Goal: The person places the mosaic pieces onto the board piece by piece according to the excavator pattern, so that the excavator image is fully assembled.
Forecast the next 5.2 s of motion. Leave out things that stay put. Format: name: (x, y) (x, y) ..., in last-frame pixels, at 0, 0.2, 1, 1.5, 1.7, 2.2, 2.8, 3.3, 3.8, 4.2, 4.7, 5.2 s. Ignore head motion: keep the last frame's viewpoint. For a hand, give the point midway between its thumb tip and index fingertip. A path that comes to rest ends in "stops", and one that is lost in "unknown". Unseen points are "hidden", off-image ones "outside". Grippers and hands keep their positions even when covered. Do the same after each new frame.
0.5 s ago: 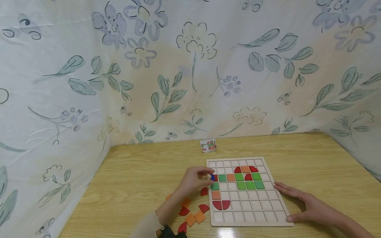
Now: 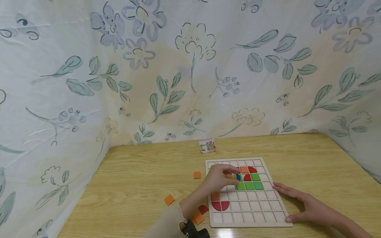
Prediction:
blue semicircle tile: (238, 177) (244, 177) (263, 178) (266, 177) stops
left hand: (241, 178) (248, 179) (268, 179) (271, 178) (270, 177) (269, 174) (230, 166) (204, 166) (198, 174) stops

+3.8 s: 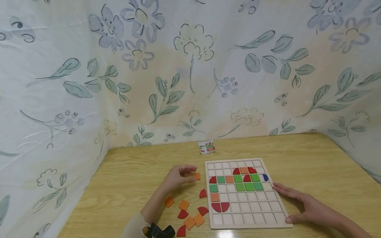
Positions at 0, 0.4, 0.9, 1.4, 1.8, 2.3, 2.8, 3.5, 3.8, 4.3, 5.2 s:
orange square tile: (197, 177) (196, 176) (196, 176) (196, 177) (195, 175) (204, 174) (223, 175) (257, 181) (264, 185) (267, 185) (267, 185)
left hand: (198, 174) (197, 176) (198, 177) (198, 177) (196, 176) (206, 175) (225, 176) (259, 182) (266, 187) (270, 188) (264, 185)

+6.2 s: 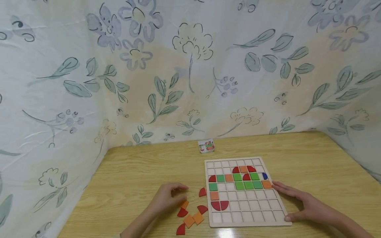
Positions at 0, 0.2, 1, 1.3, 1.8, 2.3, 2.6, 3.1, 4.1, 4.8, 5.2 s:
red quarter-circle tile: (202, 192) (202, 192) (203, 192) (203, 192) (205, 189) (235, 194) (239, 195) (242, 195) stops
red quarter-circle tile: (202, 209) (202, 209) (202, 209) (202, 209) (202, 209) (202, 209) (202, 209) (202, 209) (202, 209) (202, 208) (196, 201)
left hand: (190, 194) (196, 195) (206, 193) (206, 193) (208, 189) (239, 195) (244, 197) (247, 196) (212, 188) (208, 207) (199, 195)

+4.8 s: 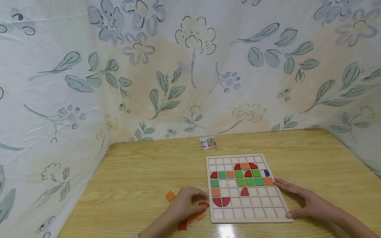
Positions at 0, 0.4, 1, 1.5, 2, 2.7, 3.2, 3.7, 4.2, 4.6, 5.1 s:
red quarter-circle tile: (204, 204) (198, 198) (201, 202) (199, 196) (201, 194) (236, 197) (246, 201) stops
left hand: (210, 204) (201, 192) (203, 203) (204, 196) (207, 196) (243, 199) (252, 202) (252, 202) (234, 195) (190, 190) (174, 199)

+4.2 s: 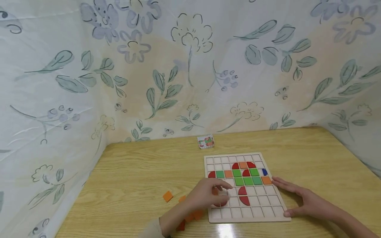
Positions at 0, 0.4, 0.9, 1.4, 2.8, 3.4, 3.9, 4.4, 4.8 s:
orange square tile: (168, 196) (168, 197) (168, 198) (169, 196) (206, 187) (242, 189) (249, 190) (252, 191) (252, 191)
left hand: (232, 195) (187, 190) (172, 199) (172, 196) (211, 189) (248, 191) (255, 192) (256, 193) (246, 189)

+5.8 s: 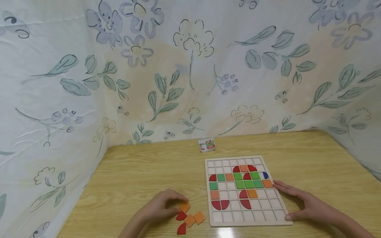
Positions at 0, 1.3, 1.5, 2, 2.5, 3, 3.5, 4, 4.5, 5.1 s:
orange square tile: (185, 207) (236, 196) (250, 200) (256, 204) stops
orange square tile: (190, 220) (190, 220) (190, 220) (190, 220) (190, 220) (190, 220) (190, 220) (193, 220) (186, 199) (185, 198)
left hand: (185, 207) (239, 198) (253, 202) (260, 207) (256, 204) (220, 206) (195, 220) (197, 218) (192, 201) (187, 197)

